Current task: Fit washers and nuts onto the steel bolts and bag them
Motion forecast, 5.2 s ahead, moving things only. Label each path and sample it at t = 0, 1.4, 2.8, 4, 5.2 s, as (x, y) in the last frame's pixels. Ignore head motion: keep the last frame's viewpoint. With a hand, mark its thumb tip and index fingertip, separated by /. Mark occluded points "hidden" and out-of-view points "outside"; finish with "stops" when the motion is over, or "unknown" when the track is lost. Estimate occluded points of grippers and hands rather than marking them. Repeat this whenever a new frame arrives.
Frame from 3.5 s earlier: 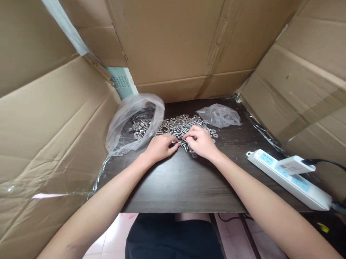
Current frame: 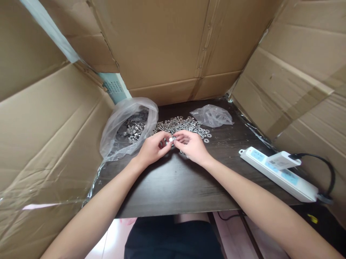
left hand: (171, 142)/(171, 140) (171, 140)/(167, 148) (157, 126)/(160, 137) (169, 136)/(168, 139) (172, 140)/(172, 137)
right hand: (173, 142)/(173, 137) (169, 144)/(173, 140) (188, 134)/(183, 134) (180, 137)/(176, 136) (177, 136)/(173, 135)

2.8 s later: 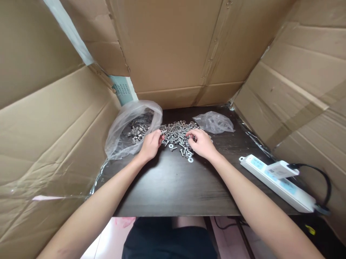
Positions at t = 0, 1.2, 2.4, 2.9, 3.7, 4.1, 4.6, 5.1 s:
left hand: (161, 129)/(163, 139) (173, 139)/(171, 142) (175, 143)/(175, 140) (176, 144)/(175, 142) (176, 145)/(176, 144) (177, 147)/(177, 145) (175, 144)/(175, 143) (177, 149)/(176, 145)
right hand: (191, 139)/(185, 138) (183, 140)/(178, 139) (180, 140)/(176, 138) (182, 140)/(177, 140) (178, 142)/(175, 141) (176, 141)/(178, 143) (178, 142)/(181, 145) (178, 142)/(179, 148)

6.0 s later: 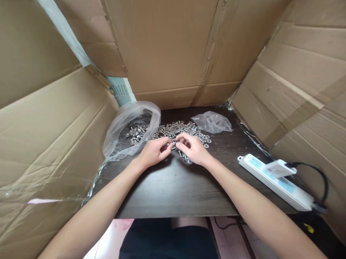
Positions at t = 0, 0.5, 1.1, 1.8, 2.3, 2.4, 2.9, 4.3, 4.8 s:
left hand: (171, 146)/(170, 148) (173, 148)/(171, 148) (169, 142)/(164, 152) (170, 143)/(166, 153) (170, 143)/(168, 152) (169, 142)/(167, 151) (166, 139)/(164, 148) (169, 142)/(166, 151) (170, 143)/(167, 151)
right hand: (176, 143)/(176, 145) (176, 144)/(175, 147) (174, 144)/(178, 153) (173, 146)/(179, 154) (175, 150)/(170, 143) (176, 150)/(172, 147) (178, 149)/(172, 147) (175, 145)/(173, 144) (174, 146)/(172, 144)

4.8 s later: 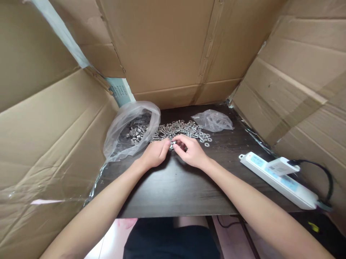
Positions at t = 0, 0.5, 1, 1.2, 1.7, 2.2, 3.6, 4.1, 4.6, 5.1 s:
left hand: (170, 142)/(168, 150) (173, 147)/(175, 138) (170, 146)/(172, 144) (171, 146)/(172, 145) stops
right hand: (174, 145)/(172, 143) (177, 142)/(173, 141) (174, 143)/(174, 146) (174, 142)/(178, 150) (176, 145)/(174, 144) (175, 142)/(176, 148) (175, 147)/(173, 147) (177, 142)/(178, 148) (177, 141)/(180, 149) (176, 149)/(176, 149)

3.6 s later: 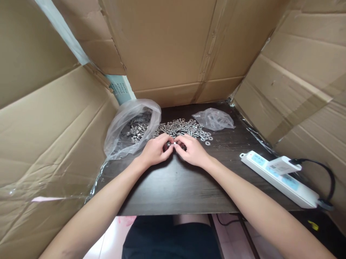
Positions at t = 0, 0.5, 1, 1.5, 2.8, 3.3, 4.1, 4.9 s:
right hand: (175, 146)/(174, 146) (177, 141)/(179, 147) (178, 140)/(181, 148) (177, 148)/(177, 148) (178, 146)/(175, 146) (180, 145)/(174, 145) (176, 148)/(176, 148) (176, 147)/(175, 147)

